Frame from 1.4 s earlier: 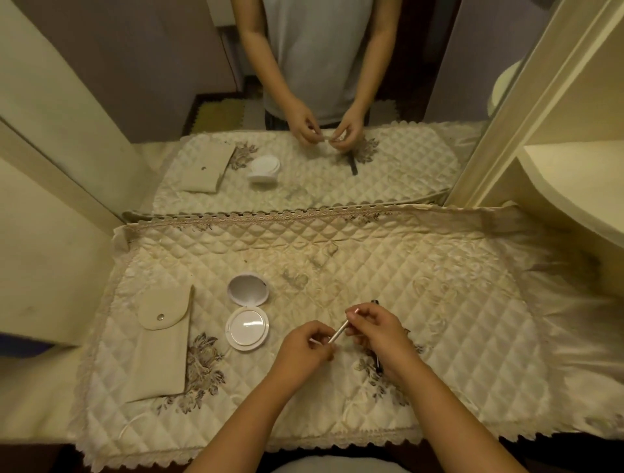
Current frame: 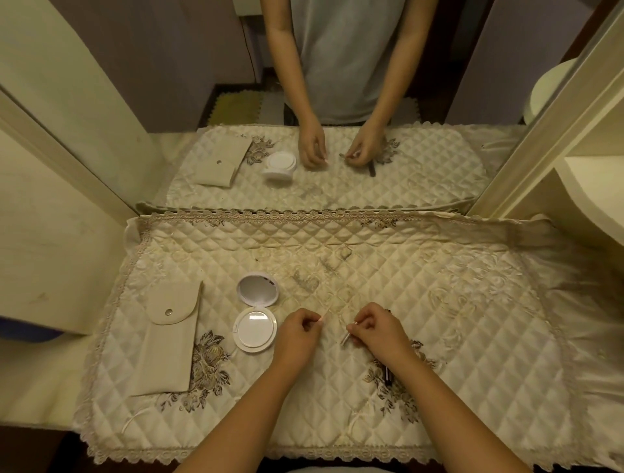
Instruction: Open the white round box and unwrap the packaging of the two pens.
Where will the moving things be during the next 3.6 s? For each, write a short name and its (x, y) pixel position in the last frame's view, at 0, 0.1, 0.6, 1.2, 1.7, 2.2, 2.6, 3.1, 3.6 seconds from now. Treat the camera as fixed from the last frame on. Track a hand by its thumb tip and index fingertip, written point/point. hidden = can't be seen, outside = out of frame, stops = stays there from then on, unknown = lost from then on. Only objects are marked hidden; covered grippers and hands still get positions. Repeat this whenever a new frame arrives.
slim silver makeup pen: (313, 343) (314, 347) (322, 355) stops
black pen cap with silver ring: (388, 313) (388, 313) (386, 320) (393, 327) (407, 339) (414, 336) (442, 325) (418, 348) (413, 349)
left hand: (320, 317)/(320, 315) (323, 322)/(321, 318) (333, 333)/(329, 328) (385, 343)/(383, 326) (399, 358)/(410, 348) (411, 349)/(418, 350) (392, 352)/(401, 347) (399, 339)/(388, 333) (398, 344)/(380, 335)
right hand: (346, 323)/(355, 321) (342, 326)/(349, 325) (384, 332)/(393, 325) (384, 349)/(389, 350) (406, 336)/(403, 342) (412, 335)/(407, 337) (445, 324)/(439, 323) (413, 339)/(419, 340) (418, 341)/(426, 337)

